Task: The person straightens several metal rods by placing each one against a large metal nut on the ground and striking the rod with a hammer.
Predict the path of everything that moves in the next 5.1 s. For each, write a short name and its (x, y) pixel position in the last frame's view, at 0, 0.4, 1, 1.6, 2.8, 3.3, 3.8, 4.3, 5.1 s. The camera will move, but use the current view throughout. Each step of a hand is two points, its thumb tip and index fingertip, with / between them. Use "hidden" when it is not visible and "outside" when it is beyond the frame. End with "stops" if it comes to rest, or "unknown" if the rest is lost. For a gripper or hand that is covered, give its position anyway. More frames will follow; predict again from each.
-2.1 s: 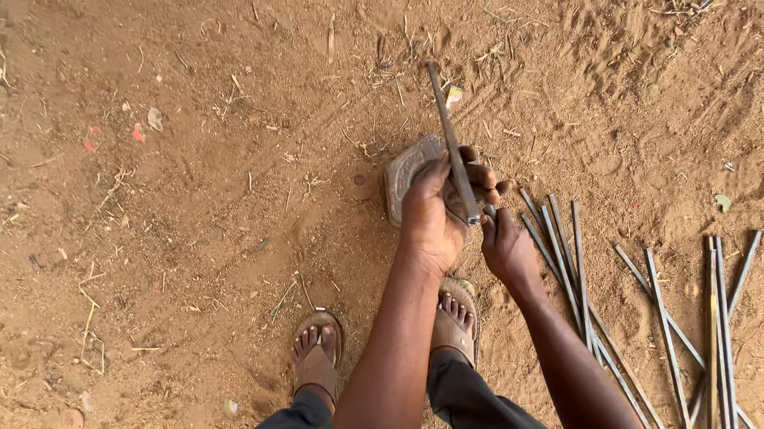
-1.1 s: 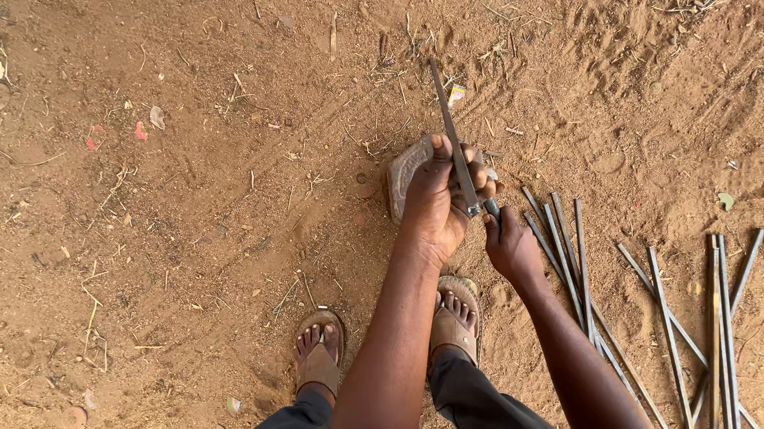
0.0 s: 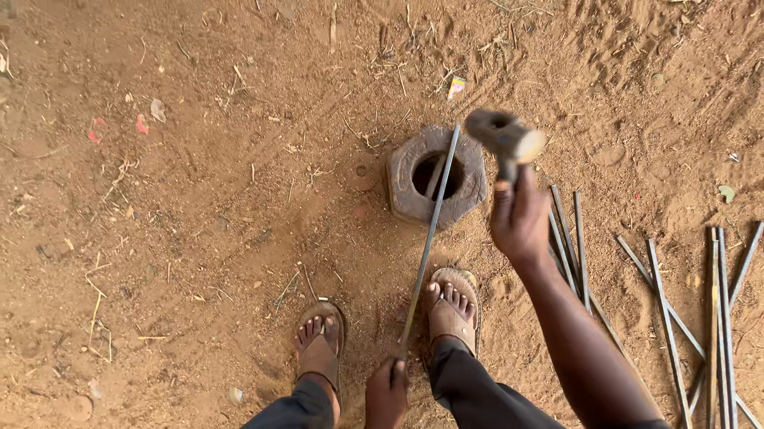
small sledge hammer: (506, 153) (496, 129) (480, 181) (488, 178) (488, 184) (491, 188) (534, 164) (483, 146) (485, 175)
dark square metal rod with yellowish patch: (430, 238) (420, 243) (388, 88) (431, 116) (463, 91) (443, 186) (429, 226) (426, 255) (430, 227)
left hand: (401, 363)/(409, 367) (402, 361)/(411, 372) (385, 180)/(391, 188) (429, 151)/(437, 142) (460, 106)/(482, 108) (421, 295)/(433, 300) (426, 295)/(432, 301) (419, 329)/(424, 348) (426, 276)/(439, 286)
right hand: (500, 179)/(503, 181) (496, 161)/(500, 174) (484, 206)/(491, 216) (489, 203)/(496, 215) (492, 207)/(496, 221) (497, 214)/(498, 227) (530, 199)/(520, 199) (493, 179)/(493, 193) (488, 198)/(491, 210)

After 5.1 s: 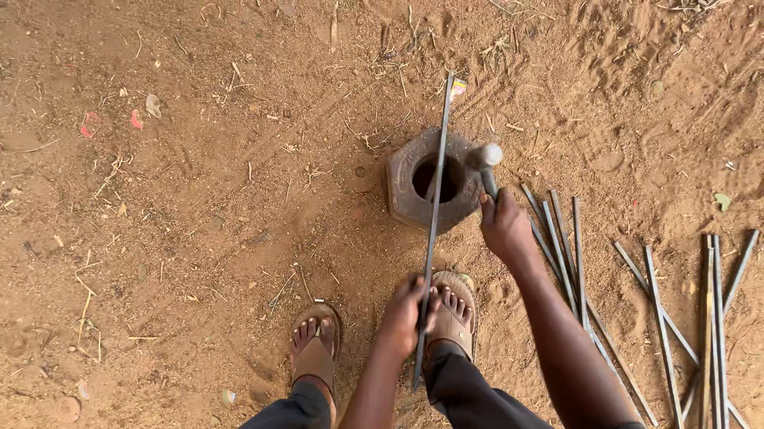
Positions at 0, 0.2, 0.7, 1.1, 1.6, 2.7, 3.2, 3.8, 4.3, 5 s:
small sledge hammer: (487, 173) (488, 169) (497, 192) (499, 187) (490, 170) (522, 216) (536, 290) (566, 291) (566, 291) (524, 288)
dark square metal rod with yellowish patch: (432, 226) (440, 180) (470, 125) (468, 117) (443, 156) (335, 125) (250, 147) stops
brownish square metal rod: (584, 309) (584, 309) (584, 309) (584, 309) (584, 309) (584, 309) (584, 309) (599, 241) (573, 165) (497, 89)
left hand: (422, 273)/(435, 283) (432, 208)/(454, 217) (464, 126)/(509, 130) (461, 117)/(500, 127) (428, 242)/(429, 243) (347, 226)/(340, 224) (378, 257)/(376, 253) (426, 281)/(428, 272) (441, 258)/(434, 244) (482, 122)/(506, 114)
right hand: (488, 196)/(490, 207) (489, 198)/(493, 211) (491, 199)/(496, 205) (488, 200)/(494, 210) (493, 199)/(491, 215) (506, 246)/(505, 260) (521, 303)/(523, 315) (598, 269)/(593, 268) (464, 239)/(464, 230) (516, 306)/(529, 304)

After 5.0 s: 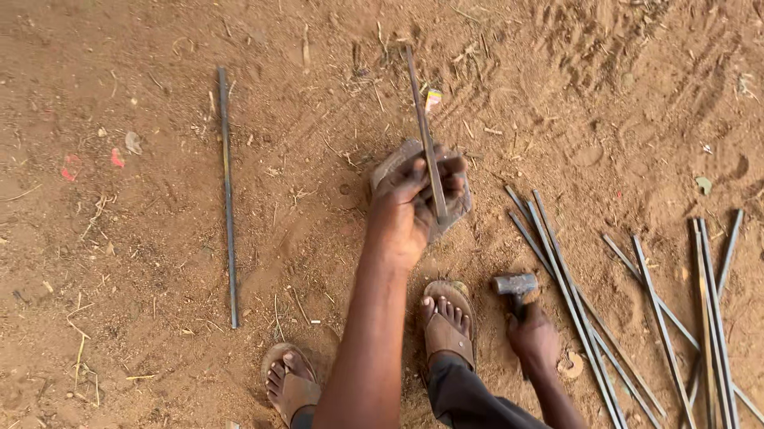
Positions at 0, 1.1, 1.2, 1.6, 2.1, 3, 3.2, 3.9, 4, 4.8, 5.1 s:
small sledge hammer: (517, 299) (460, 209) (462, 210) (463, 223) (497, 198) (418, 165) (434, 142) (459, 181) (459, 178) (464, 195) (463, 199)
brownish square metal rod: (425, 133) (413, 170) (412, 178) (411, 177) (414, 232) (409, 245) (409, 258) (418, 211) (420, 199) (434, 133) (434, 133)
left hand: (424, 160)/(445, 150) (420, 217)/(427, 220) (419, 242)/(424, 246) (414, 239)/(424, 256) (405, 328)/(410, 349) (397, 346)/(406, 364) (396, 351)/(402, 370) (409, 266)/(424, 282) (412, 236)/(427, 257) (426, 139)/(456, 140) (425, 134)/(452, 142)
right hand: (513, 318)/(526, 314) (467, 240)/(472, 221) (469, 239)/(475, 220) (471, 251)/(476, 245) (484, 235)/(483, 223) (439, 192)/(445, 194) (451, 176)/(451, 183) (468, 204)/(471, 213) stops

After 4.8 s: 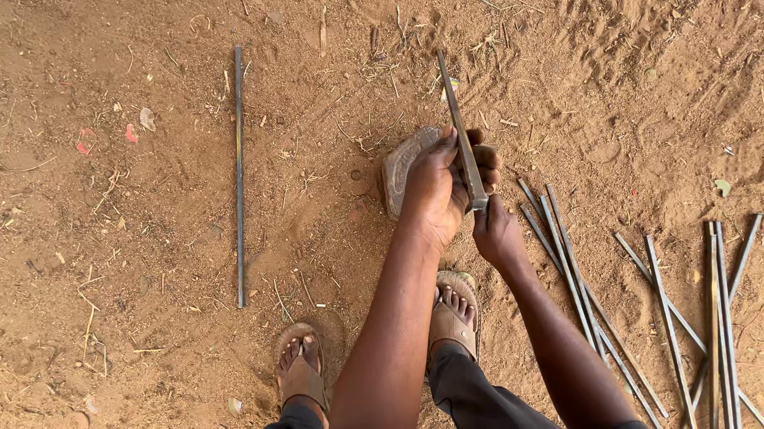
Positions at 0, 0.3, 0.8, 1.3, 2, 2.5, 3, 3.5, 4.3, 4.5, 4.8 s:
small sledge hammer: (480, 194) (479, 197) (483, 186) (481, 173) (465, 146) (468, 139) (471, 123) (462, 129) (499, 172) (500, 180) (494, 184)
brownish square metal rod: (460, 129) (459, 130) (456, 132) (438, 170) (436, 173) (422, 235) (413, 269) (417, 263) (429, 212) (448, 183) (458, 135)
left hand: (449, 134)/(480, 137) (448, 130)/(476, 139) (444, 126)/(467, 151) (425, 256)/(431, 267) (427, 259)/(430, 263) (400, 350)/(408, 358) (392, 372)/(394, 377) (391, 380)/(387, 368) (416, 303)/(418, 315) (447, 219)/(454, 235) (454, 143)/(473, 159)
right hand: (479, 203)/(485, 213) (479, 206)/(484, 214) (481, 210)/(486, 218) (488, 201)/(488, 216) (471, 180)/(472, 191) (466, 170)/(473, 179) (470, 158)/(473, 170) (472, 156)/(476, 170) (503, 196)/(504, 212) (505, 205)/(510, 220) (501, 211)/(501, 225)

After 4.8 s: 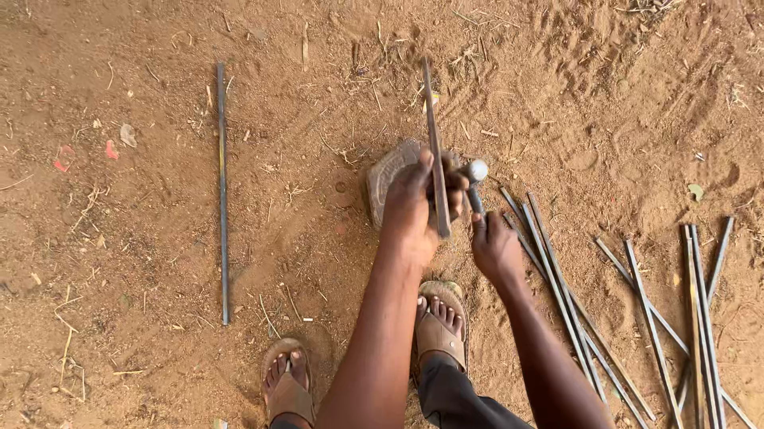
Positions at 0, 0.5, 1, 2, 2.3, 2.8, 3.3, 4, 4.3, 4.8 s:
small sledge hammer: (474, 189) (471, 198) (470, 192) (419, 183) (451, 146) (434, 135) (462, 195) (458, 193) (461, 197) (461, 199)
brownish square metal rod: (434, 145) (438, 139) (409, 156) (408, 156) (407, 252) (401, 259) (397, 155) (395, 175) (403, 182) (391, 173)
left hand: (430, 153)/(450, 168) (428, 133)/(459, 142) (404, 258)/(409, 262) (408, 268)/(408, 264) (389, 346)/(390, 342) (381, 359)/(386, 369) (395, 226)/(396, 237) (407, 171)/(401, 149) (391, 182)/(401, 173) (381, 174)/(407, 161)
right hand: (481, 216)/(481, 229) (474, 224)/(476, 236) (479, 221)/(477, 236) (440, 214)/(442, 214) (450, 180)/(457, 186) (446, 163)/(451, 176) (467, 221)/(476, 232) (467, 220)/(475, 228) (468, 221)/(475, 235) (466, 223)/(475, 238)

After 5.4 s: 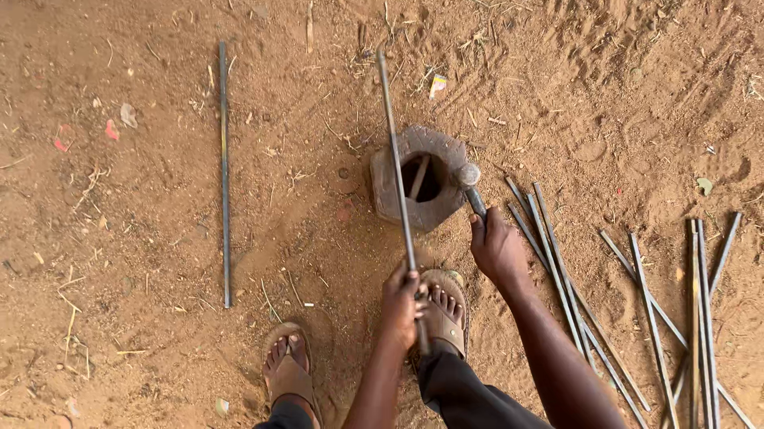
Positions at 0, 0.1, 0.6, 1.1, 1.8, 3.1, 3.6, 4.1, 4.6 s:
small sledge hammer: (472, 192) (472, 194) (476, 167) (471, 140) (445, 137) (479, 185) (477, 162) (450, 154) (463, 174)
brownish square metal rod: (402, 200) (402, 181) (414, 217) (413, 240) (405, 254) (451, 136) (422, 168) (418, 159) (418, 141)
left hand: (417, 272)/(419, 256) (405, 270)/(402, 257) (398, 317)/(403, 341) (396, 346)/(401, 364) (387, 355)/(389, 377) (439, 129)/(485, 140) (415, 260)/(422, 267) (413, 246)/(419, 257) (419, 229)/(425, 243)
right hand: (480, 217)/(483, 229) (482, 222)/(484, 235) (469, 195)/(468, 193) (470, 173)/(469, 162) (459, 167)/(464, 181) (481, 206)/(483, 210) (488, 194)/(489, 211) (464, 189)/(466, 202) (471, 208)/(472, 221)

